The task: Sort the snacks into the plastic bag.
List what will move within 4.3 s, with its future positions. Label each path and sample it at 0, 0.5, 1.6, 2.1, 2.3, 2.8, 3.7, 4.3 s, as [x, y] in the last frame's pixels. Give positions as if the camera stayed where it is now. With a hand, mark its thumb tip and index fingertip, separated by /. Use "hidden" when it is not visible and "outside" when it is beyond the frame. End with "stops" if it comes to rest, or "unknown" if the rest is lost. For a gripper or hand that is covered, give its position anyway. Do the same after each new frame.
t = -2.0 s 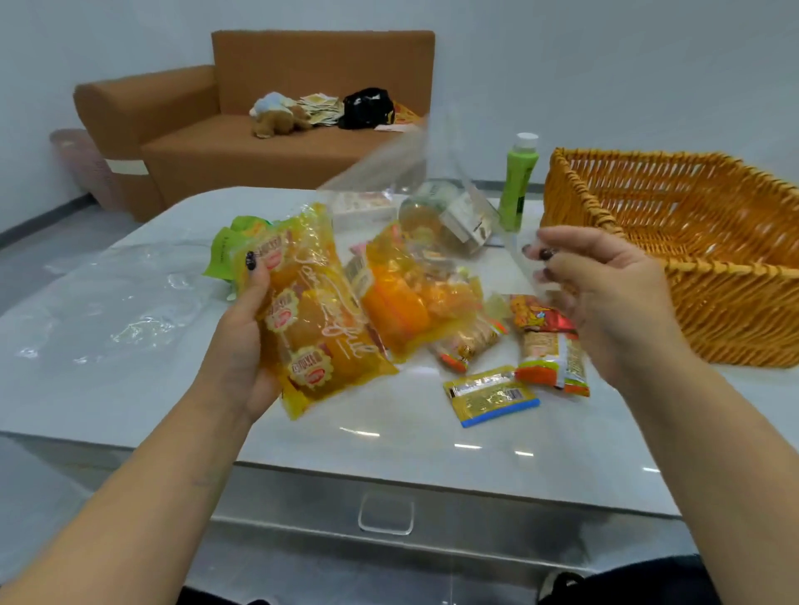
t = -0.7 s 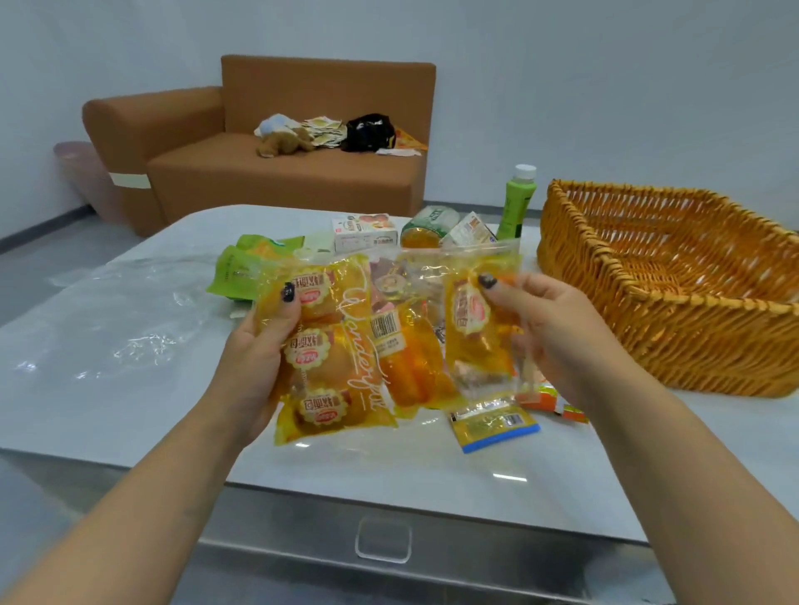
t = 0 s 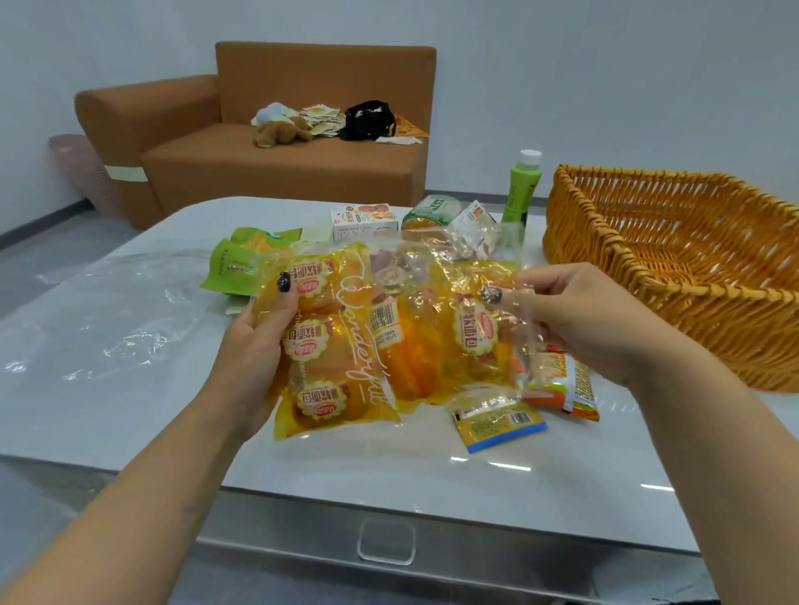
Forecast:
clear plastic bag of yellow bread packets: [393, 331] [405, 331] [413, 352] [412, 347] [398, 308] [398, 295] [373, 326] [432, 386]
left hand: [295, 283]/[309, 279] [309, 286]/[321, 279] [334, 296]/[353, 289] [346, 307]/[362, 303] [325, 287]/[360, 290] [338, 279]/[326, 283] [352, 326]/[352, 259] [360, 306]/[381, 282]
right hand: [491, 304]/[481, 312] [511, 293]/[486, 283] [451, 337]/[453, 308] [440, 311]/[439, 270] [529, 220]/[515, 213] [476, 260]/[452, 256] [490, 262]/[507, 210] [483, 307]/[464, 312]

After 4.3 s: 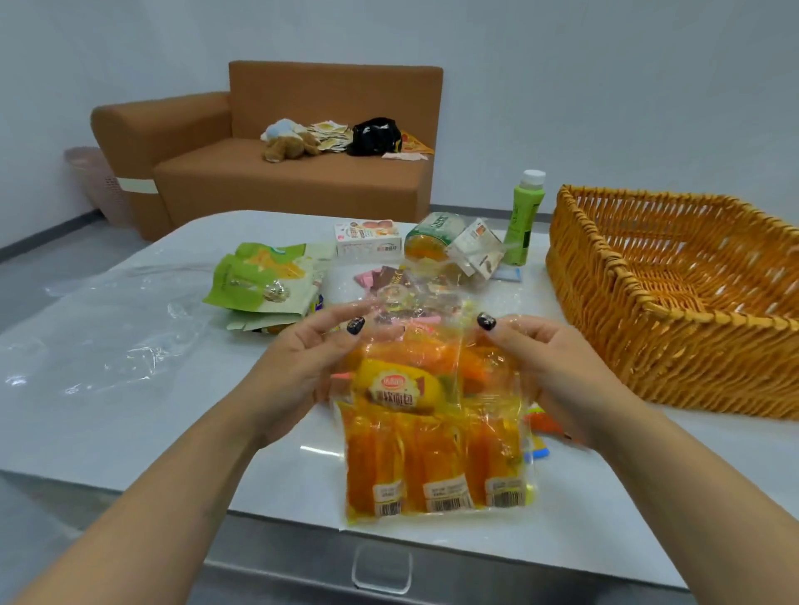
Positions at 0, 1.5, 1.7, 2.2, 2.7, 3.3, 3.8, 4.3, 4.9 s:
clear plastic bag of yellow bread packets: [431, 412] [433, 448] [443, 443] [438, 464] [433, 460] [431, 409] [423, 405] [429, 405] [423, 425]
left hand: [359, 329]/[381, 304] [357, 374]/[356, 380] [366, 364]/[366, 384] [385, 360]/[370, 365] [414, 381]/[420, 366] [335, 321]/[374, 325] [366, 308]/[384, 353] [371, 310]/[410, 325] [362, 319]/[394, 329]
right hand: [483, 332]/[464, 336] [526, 374]/[503, 393] [507, 331]/[525, 374] [448, 338]/[501, 399] [466, 325]/[489, 376] [488, 289]/[497, 341] [514, 372]/[520, 286] [478, 312]/[492, 345] [487, 328]/[502, 365]

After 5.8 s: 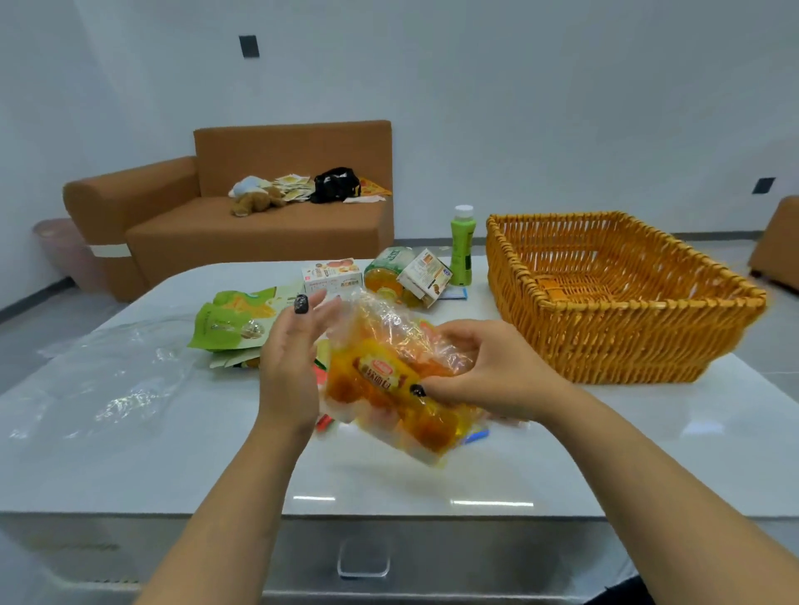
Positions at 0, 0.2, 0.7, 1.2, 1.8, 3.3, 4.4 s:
clear plastic bag of yellow bread packets: [396, 374] [446, 264] [567, 256] [537, 260] [556, 285] [540, 292] [540, 292]
clear plastic bag with white lettering: [110, 380] [110, 380] [110, 380] [110, 380] [110, 380] [110, 380] [234, 298]
left hand: [314, 293]/[334, 289] [304, 301]/[328, 292] [485, 301]/[503, 314] [528, 305]/[528, 306] [528, 295]/[533, 304] [173, 333]/[121, 314] [183, 338]/[192, 331]
right hand: [416, 385]/[416, 343] [465, 281]/[479, 253] [562, 265]/[594, 268] [548, 282]/[563, 268] [522, 262]/[543, 275] [376, 370]/[371, 353] [359, 390]/[355, 379]

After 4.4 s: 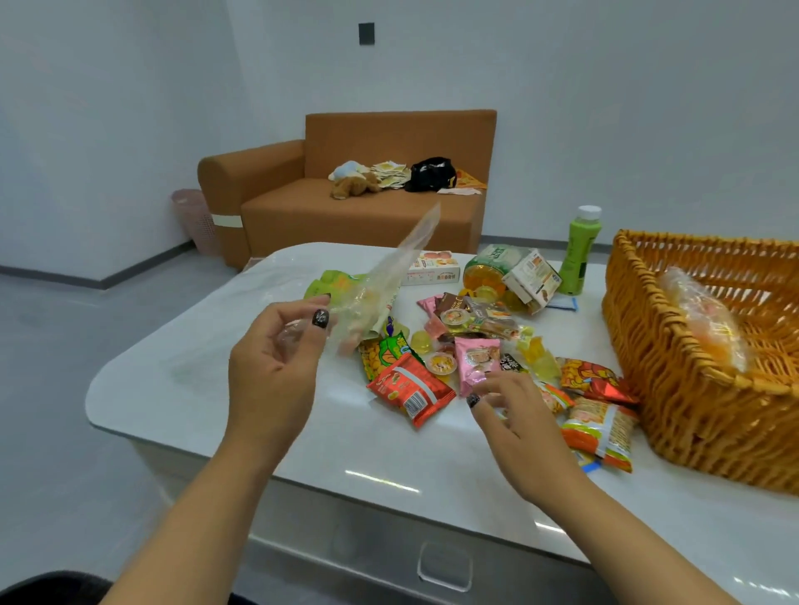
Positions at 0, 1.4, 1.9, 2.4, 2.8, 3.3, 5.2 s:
clear plastic bag with white lettering: [375, 284] hidden [597, 529] [585, 525] [597, 469] [494, 370] [608, 464]
orange and green snack packet: [601, 432] [601, 432] [601, 432] [601, 432] [601, 432] [601, 432] [476, 454]

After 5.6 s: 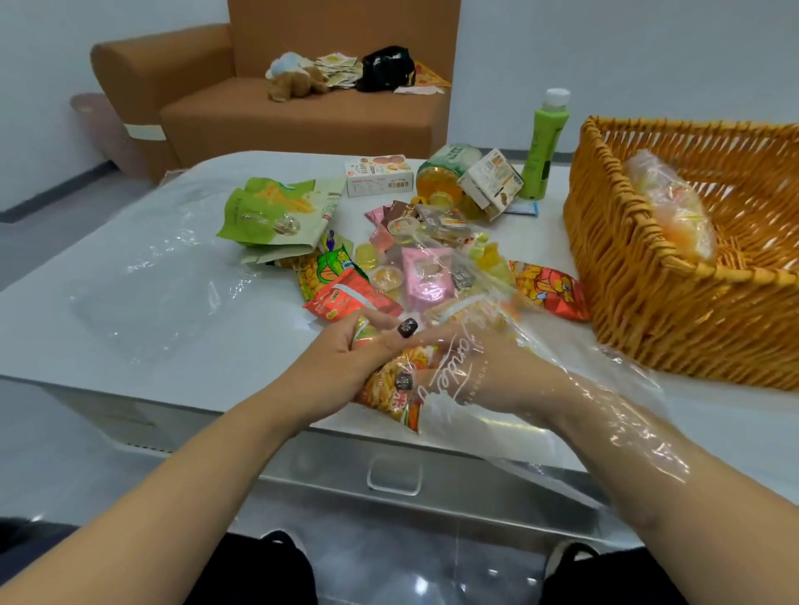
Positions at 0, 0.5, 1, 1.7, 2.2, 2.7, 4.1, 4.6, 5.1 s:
clear plastic bag with white lettering: [518, 380] [381, 243] [363, 232] [437, 316] [463, 364] [466, 376] hidden hidden [171, 148]
orange and green snack packet: [393, 380] [315, 312] [300, 307] [347, 348] [367, 388] [366, 398] hidden hidden [176, 240]
orange and green snack packet: [472, 316] [472, 316] [495, 272] [440, 281] [420, 296] [379, 310] hidden hidden [56, 185]
green snack pouches: [280, 217] [280, 217] [280, 217] [280, 217] [280, 217] [280, 217] [280, 217] [254, 179] [273, 209]
purple and yellow snack packet: hidden hidden hidden hidden hidden hidden hidden [296, 247] [285, 228]
left hand: [421, 323]/[408, 329] [308, 270]/[302, 273] [283, 268]/[278, 271] [348, 301]/[348, 295] [382, 313]/[377, 281] [393, 333]/[378, 292] unknown
right hand: [407, 384]/[389, 350] [498, 277]/[502, 277] [485, 268]/[490, 255] [466, 288]/[445, 276] [441, 338]/[427, 306] [406, 347]/[402, 337] unknown

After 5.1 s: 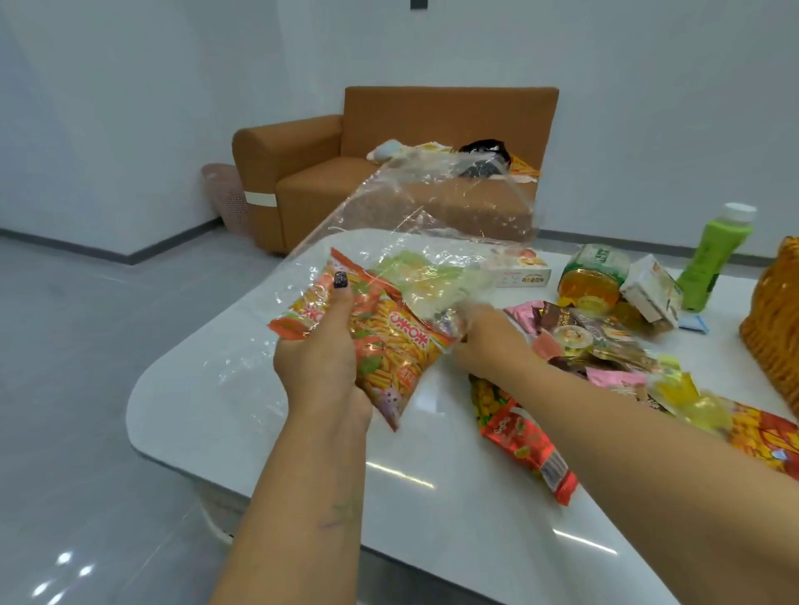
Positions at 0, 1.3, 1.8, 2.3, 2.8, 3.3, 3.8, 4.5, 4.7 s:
clear plastic bag with white lettering: [393, 256] [786, 531] [791, 535] outside [788, 532] [584, 402] [557, 406] [602, 427] [635, 454]
orange and green snack packet: [397, 355] [641, 574] [642, 563] outside [653, 573] [521, 474] [488, 489] [525, 501] [541, 513]
orange and green snack packet: [322, 302] [622, 454] [625, 448] [566, 424] [514, 403] [468, 384] [449, 384] [500, 389] [522, 395]
purple and yellow snack packet: [447, 327] outside [686, 505] [616, 497] [662, 476] [523, 396] [492, 408] [542, 433] [562, 441]
red and yellow snack packet: [764, 439] [764, 439] [764, 439] [764, 439] [764, 439] [764, 439] [739, 428] [709, 414] [677, 490]
left hand: [358, 279]/[339, 299] [688, 470]/[627, 437] [734, 447]/[601, 387] [734, 497]/[688, 478] [729, 482]/[643, 439] [534, 381]/[508, 374] [505, 390]/[486, 388] [556, 405]/[514, 389] [576, 416]/[537, 400]
right hand: [457, 345]/[457, 317] outside/[752, 501] unknown

